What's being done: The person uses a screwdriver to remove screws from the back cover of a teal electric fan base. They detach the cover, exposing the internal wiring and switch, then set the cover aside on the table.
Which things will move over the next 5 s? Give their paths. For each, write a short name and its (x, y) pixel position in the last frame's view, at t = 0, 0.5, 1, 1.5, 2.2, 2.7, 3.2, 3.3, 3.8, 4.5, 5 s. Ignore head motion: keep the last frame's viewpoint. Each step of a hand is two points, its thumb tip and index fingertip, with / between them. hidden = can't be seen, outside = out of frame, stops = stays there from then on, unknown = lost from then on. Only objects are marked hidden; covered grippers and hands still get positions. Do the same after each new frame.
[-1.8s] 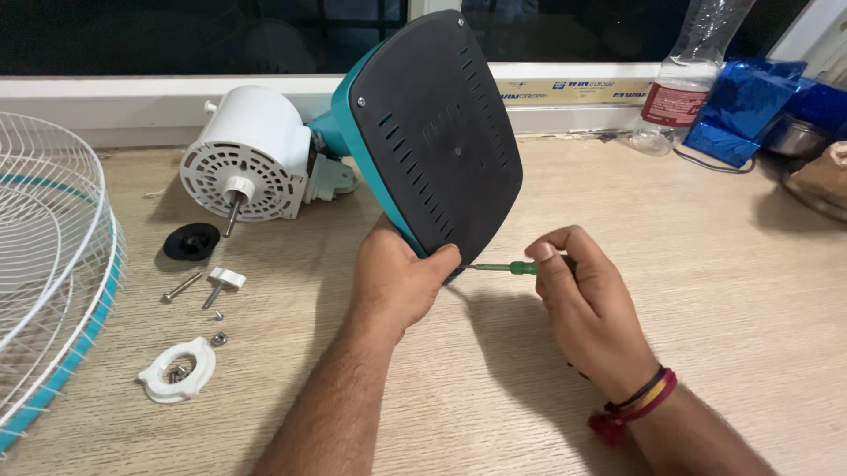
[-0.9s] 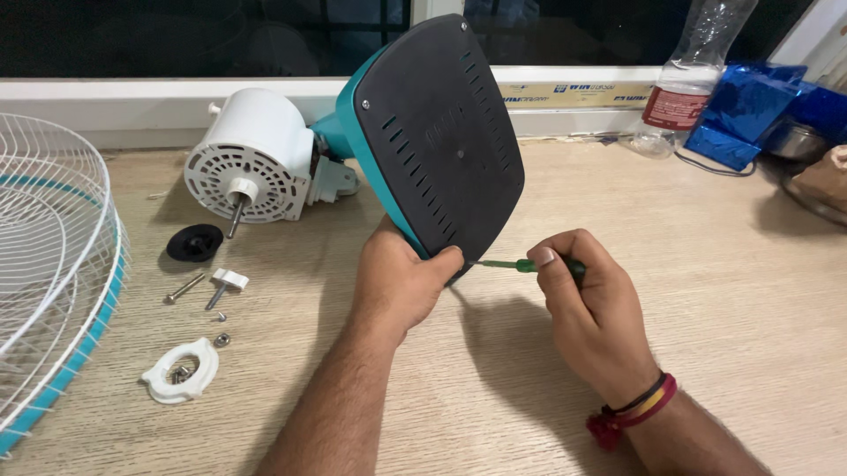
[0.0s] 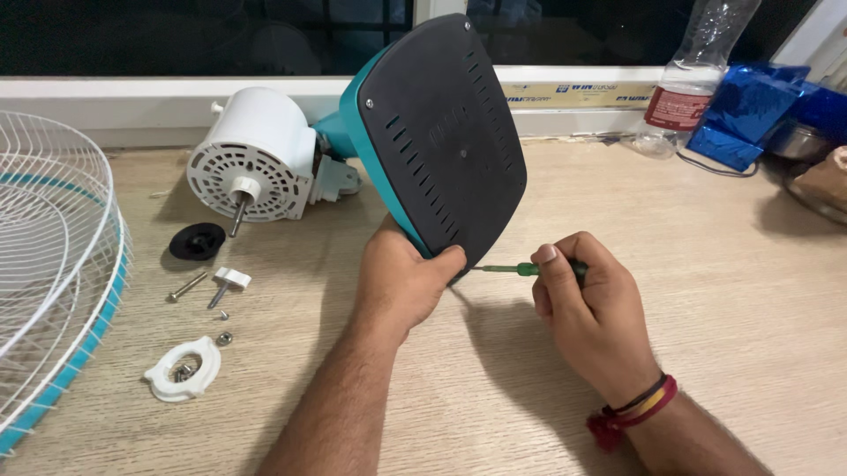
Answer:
right hand: (544, 250)/(534, 273) (536, 252)/(530, 273) (541, 270)/(532, 259) (529, 274)/(528, 275) (539, 258)/(534, 260) (535, 268)/(534, 239) (532, 256)/(525, 264) (534, 259)/(526, 258) (536, 270)/(533, 260) (534, 272)/(533, 267) (540, 259)/(528, 265)

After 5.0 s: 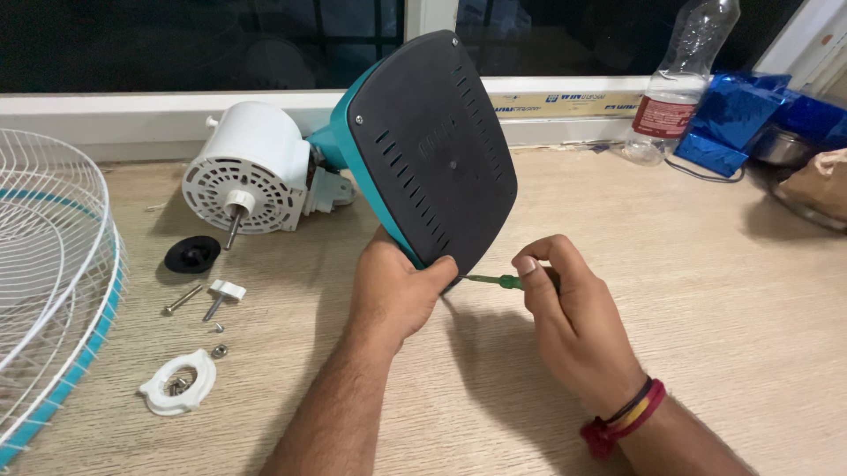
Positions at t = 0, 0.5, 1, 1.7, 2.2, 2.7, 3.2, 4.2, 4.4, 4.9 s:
left hand: (450, 262)/(428, 225) (451, 260)/(431, 226) (452, 261)/(429, 224) (429, 214)/(395, 198) (435, 222)/(400, 198) (438, 224)/(404, 208) (437, 225)/(403, 206) (448, 258)/(430, 236) stops
right hand: (529, 267)/(519, 274) (515, 278)/(518, 272) (522, 259)/(518, 266) (524, 269)/(526, 264) (523, 276)/(516, 264) (528, 269)/(523, 256) (521, 263)/(518, 258) (526, 285)/(503, 272) (499, 289)/(502, 290) (494, 279)/(483, 274)

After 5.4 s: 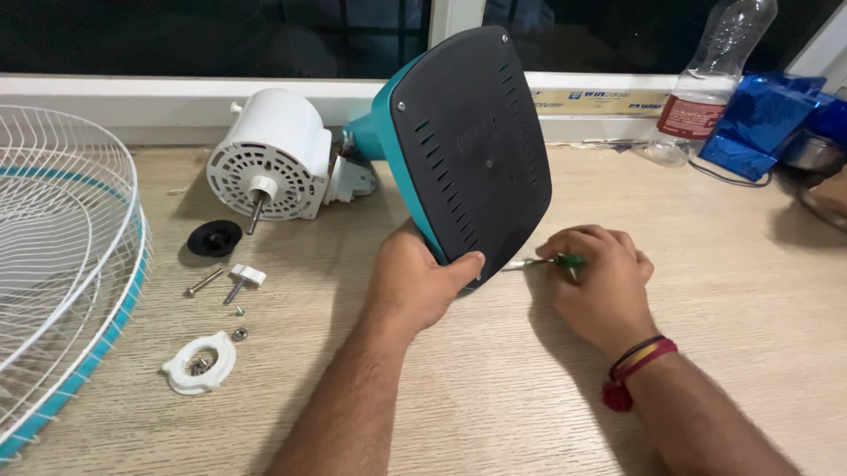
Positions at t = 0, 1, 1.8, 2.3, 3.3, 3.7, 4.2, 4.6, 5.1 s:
green screwdriver: (553, 260) (549, 228) stops
right hand: (558, 267)/(542, 255) (478, 284)/(505, 254) (477, 281)/(506, 245) (480, 273)/(494, 259) (478, 277)/(502, 249) (472, 286)/(495, 247) (481, 273)/(498, 252) (476, 279)/(500, 243) (481, 276)/(496, 256)

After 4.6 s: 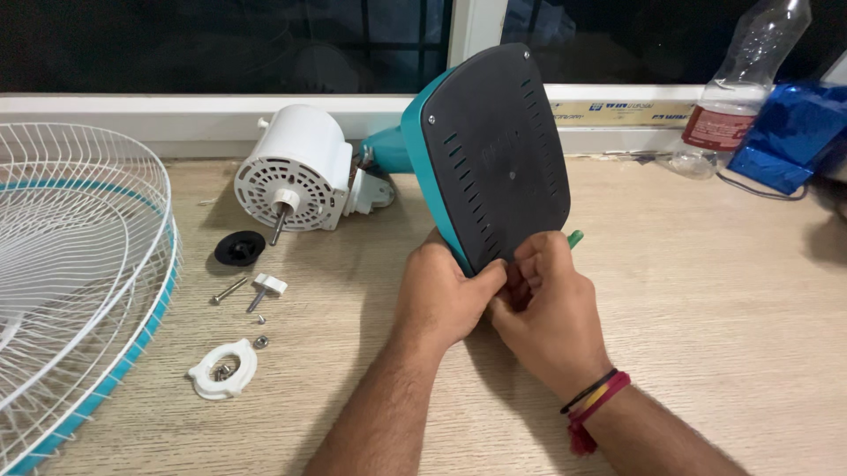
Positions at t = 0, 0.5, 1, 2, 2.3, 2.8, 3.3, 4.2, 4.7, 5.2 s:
right hand: (497, 292)/(521, 256) (502, 289)/(517, 269) (496, 292)/(522, 257) (497, 293)/(523, 251) (505, 294)/(523, 248) (501, 289)/(528, 256) (498, 295)/(528, 244) (500, 282)/(531, 253) (499, 293)/(525, 246) (505, 283)/(540, 242)

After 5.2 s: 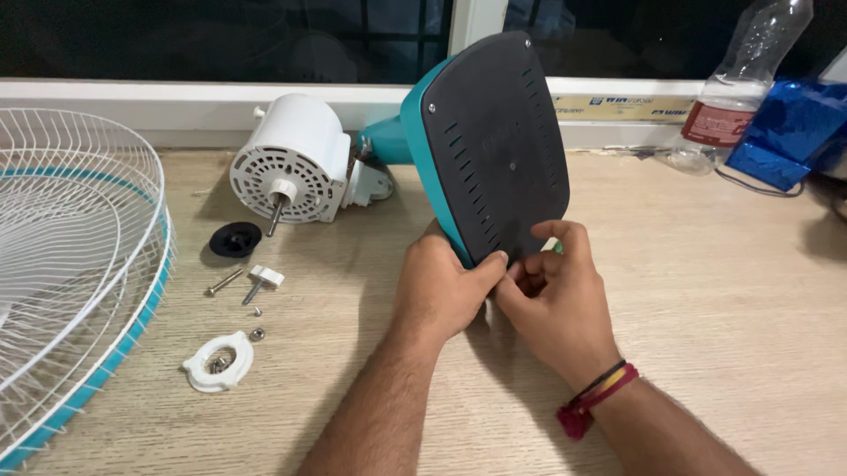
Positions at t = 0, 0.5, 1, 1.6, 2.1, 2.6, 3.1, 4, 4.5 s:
small silver screw: hidden hidden hidden (502, 282) (513, 274) (525, 266) (538, 257) (508, 275) hidden
left hand: (498, 258)/(477, 232) (500, 255)/(478, 227) (496, 257)/(474, 230) (496, 257)/(476, 230) (495, 257)/(473, 232) (497, 260)/(475, 232) (498, 238)/(469, 239) (497, 280)/(496, 277) (288, 286)/(275, 287)
right hand: (503, 277)/(539, 236) (503, 283)/(532, 226) (502, 283)/(504, 283) (505, 288)/(512, 275) (505, 281)/(510, 287) (499, 289)/(506, 288) (547, 254)/(542, 259) (521, 266)/(510, 279) (486, 284)/(472, 289)

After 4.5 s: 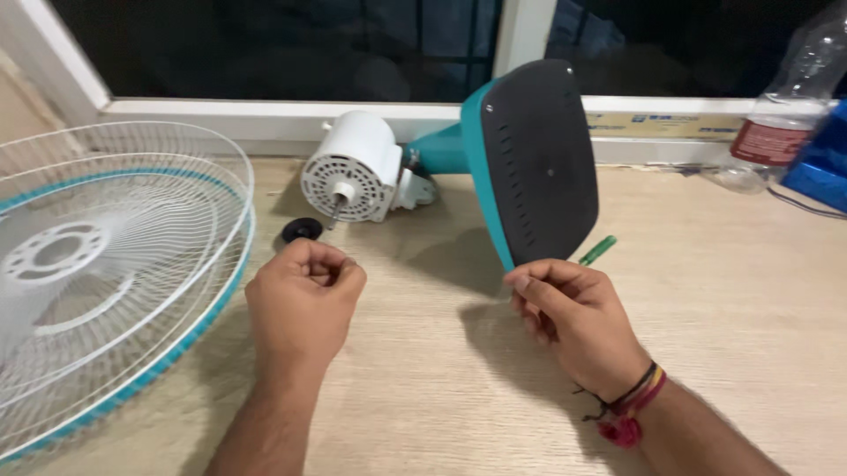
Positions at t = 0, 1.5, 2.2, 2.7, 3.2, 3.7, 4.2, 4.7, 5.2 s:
teal fan base with black cover: (532, 168) (532, 168) (532, 168) (525, 166) (530, 171) (518, 179) (536, 168) (516, 186) (497, 179)
green screwdriver: (589, 258) (589, 258) (589, 258) (618, 250) (613, 253) (619, 241) (626, 228) (633, 215) (604, 219)
left hand: (353, 268)/(343, 268) (313, 276)/(309, 269) (516, 222)/(464, 202) (516, 242)/(489, 203) (515, 225)/(490, 189) (474, 190)/(450, 167) (516, 240)/(458, 163) (513, 243)/(473, 199) (452, 198)/(436, 184)
right hand: (524, 278)/(511, 282) (530, 278)/(528, 249) (584, 278)/(586, 254) (595, 262)/(600, 256) (583, 273)/(589, 261) (627, 232)/(622, 257) (593, 235)/(592, 218) (608, 252)/(595, 228) (587, 250)/(592, 196)

